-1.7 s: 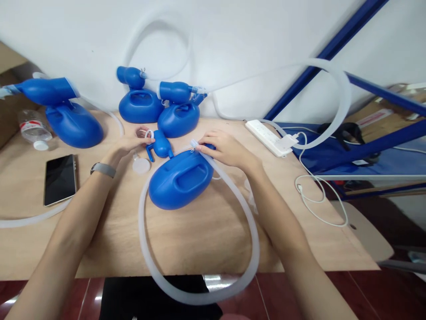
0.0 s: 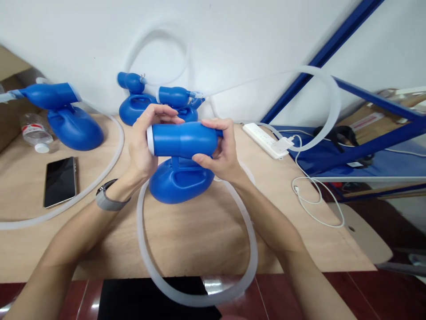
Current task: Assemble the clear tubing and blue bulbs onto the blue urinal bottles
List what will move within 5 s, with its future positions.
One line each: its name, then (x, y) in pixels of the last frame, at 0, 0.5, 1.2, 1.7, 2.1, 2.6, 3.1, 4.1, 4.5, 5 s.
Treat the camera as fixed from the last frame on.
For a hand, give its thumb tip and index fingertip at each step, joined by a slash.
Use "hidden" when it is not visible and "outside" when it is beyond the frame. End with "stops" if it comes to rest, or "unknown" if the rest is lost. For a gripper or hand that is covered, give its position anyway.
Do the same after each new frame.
blue bulb with handle: (185, 140) (191, 149) (188, 150) (186, 155) (190, 141) (182, 159) (201, 136) (230, 123) (225, 125) (208, 140)
white plastic ring: (150, 140) (152, 159) (150, 152) (151, 149) (152, 146) (146, 166) (162, 137) (179, 124) (187, 125) (170, 148)
left hand: (156, 92)/(173, 116) (149, 125)/(173, 108) (137, 105)/(183, 103) (147, 149)/(183, 116) (128, 108)/(140, 48) (132, 92)/(165, 78) (145, 105)/(162, 94) (187, 146)/(181, 141) (200, 149)/(187, 131) (201, 168)/(198, 106)
right hand: (189, 161)/(196, 123) (199, 179)/(208, 132) (182, 178)/(208, 148) (186, 181)/(203, 146) (187, 163)/(204, 125) (178, 186)/(190, 155) (195, 161)/(217, 120) (228, 150)/(242, 101) (220, 151)/(234, 102) (211, 164)/(224, 119)

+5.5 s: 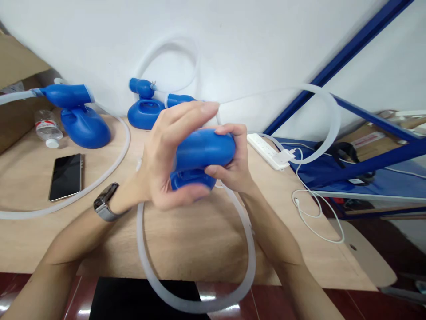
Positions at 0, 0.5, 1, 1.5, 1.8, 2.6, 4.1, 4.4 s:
blue bulb with handle: (203, 149) (140, 146) (146, 154) stops
white plastic ring: hidden hidden hidden (236, 155) (234, 152) (260, 141) (232, 156) (232, 156)
right hand: (204, 172)/(211, 127) (228, 152)/(219, 153) (227, 172)/(216, 162) (230, 167)/(222, 149) (226, 164)/(216, 147) (256, 139)/(247, 135) (216, 163)/(216, 153) (219, 163)/(216, 155)

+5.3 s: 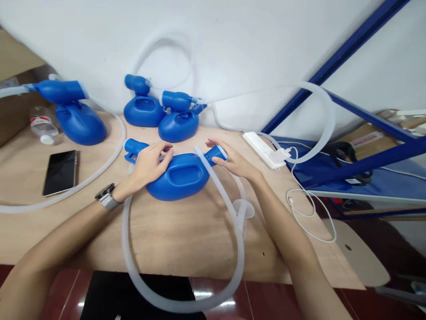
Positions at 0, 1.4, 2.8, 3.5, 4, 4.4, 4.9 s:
blue bulb with handle: (136, 148) (143, 150) (210, 143) (201, 161) (210, 165) (203, 165) (198, 157)
white plastic ring: (126, 145) (132, 147) (192, 130) hidden hidden hidden hidden
translucent cap with strap: hidden (138, 171) (146, 121) (178, 153) (185, 161) (177, 161) (179, 159)
left hand: (170, 149)/(171, 149) (146, 177)/(150, 160) (129, 92)/(161, 113) (189, 109)/(197, 139) (222, 129)/(215, 145) (210, 134)/(189, 148) (202, 135)/(190, 148)
right hand: (211, 160)/(206, 141) (137, 151)/(140, 138) (225, 124)/(210, 128) (208, 132)/(195, 148) (217, 129)/(200, 143) (247, 116)/(212, 128) (207, 148)/(203, 126)

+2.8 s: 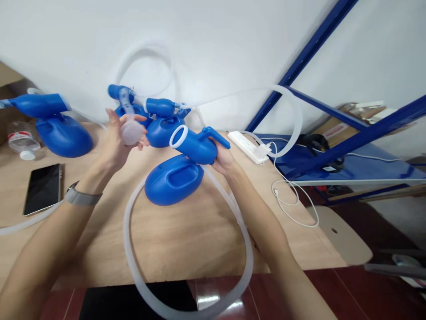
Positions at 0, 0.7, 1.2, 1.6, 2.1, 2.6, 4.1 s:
blue bulb with handle: (196, 147) (186, 165) (189, 167) (182, 167) (177, 160) (174, 162) (181, 162)
translucent cap with strap: (131, 131) (162, 158) (159, 165) (155, 165) (159, 163) (158, 149) (170, 162)
left hand: (111, 104)/(146, 122) (170, 117)/(181, 144) (195, 133)/(193, 149) (187, 139)/(171, 153) (182, 140)/(173, 153) (182, 149)/(170, 155) (191, 170)/(192, 161)
right hand: (207, 128)/(195, 132) (190, 137)/(181, 152) (196, 133)/(185, 147) (222, 120)/(195, 133) (188, 151)/(185, 132) (184, 158)/(187, 151) (197, 152)/(193, 159)

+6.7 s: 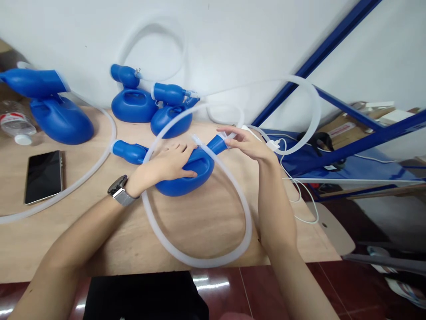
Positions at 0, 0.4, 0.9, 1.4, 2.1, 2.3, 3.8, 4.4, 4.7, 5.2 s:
clear corrugated tube with lid: (165, 243) (169, 242) (169, 247) (165, 252) (165, 251) (165, 252) (161, 255) (165, 259) (166, 249) (168, 250)
left hand: (195, 174)/(196, 148) (194, 173)/(198, 147) (196, 172)/(204, 147) (196, 174)/(203, 152) (193, 166)/(204, 151) (193, 164)/(205, 152) (190, 164)/(206, 143) (196, 163)/(206, 147) stops
right hand: (222, 139)/(215, 132) (218, 126)/(218, 115) (220, 130)/(211, 129) (215, 127)/(208, 136) (213, 130)/(204, 138) (212, 130)/(205, 140) (205, 143)/(204, 135) (205, 145)/(206, 138) (204, 146)/(206, 138) (201, 146)/(207, 140)

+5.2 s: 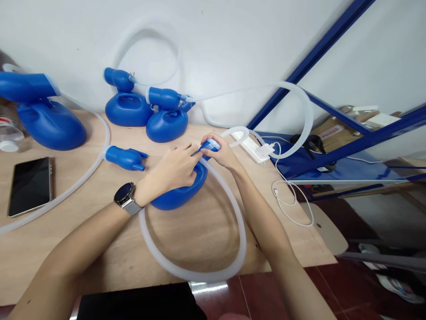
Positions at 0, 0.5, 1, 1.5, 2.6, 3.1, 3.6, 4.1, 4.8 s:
blue bulb with handle: (125, 158) (125, 158) (125, 158) (125, 158) (125, 158) (130, 159) (132, 115) (143, 135) (160, 148)
clear corrugated tube with lid: (164, 262) (163, 275) (160, 289) (160, 286) (151, 272) (147, 276) (155, 257) (159, 252) (156, 257)
translucent cap with strap: (106, 154) (106, 154) (106, 154) (106, 154) (106, 154) (100, 140) (85, 107) (95, 125) (113, 146)
left hand: (191, 167)/(201, 154) (194, 167)/(200, 162) (194, 166)/(198, 161) (195, 168)/(206, 160) (193, 159)/(187, 150) (124, 166)/(124, 150) (127, 132)/(122, 97) (145, 143)/(141, 119) (170, 161)/(162, 129)
right hand: (198, 151)/(203, 145) (201, 151)/(203, 146) (202, 151)/(203, 145) (201, 152)/(202, 143) (189, 172)/(183, 140) (200, 148)/(192, 136) (197, 143)/(192, 134) (200, 147)/(186, 136) (208, 162)/(203, 144)

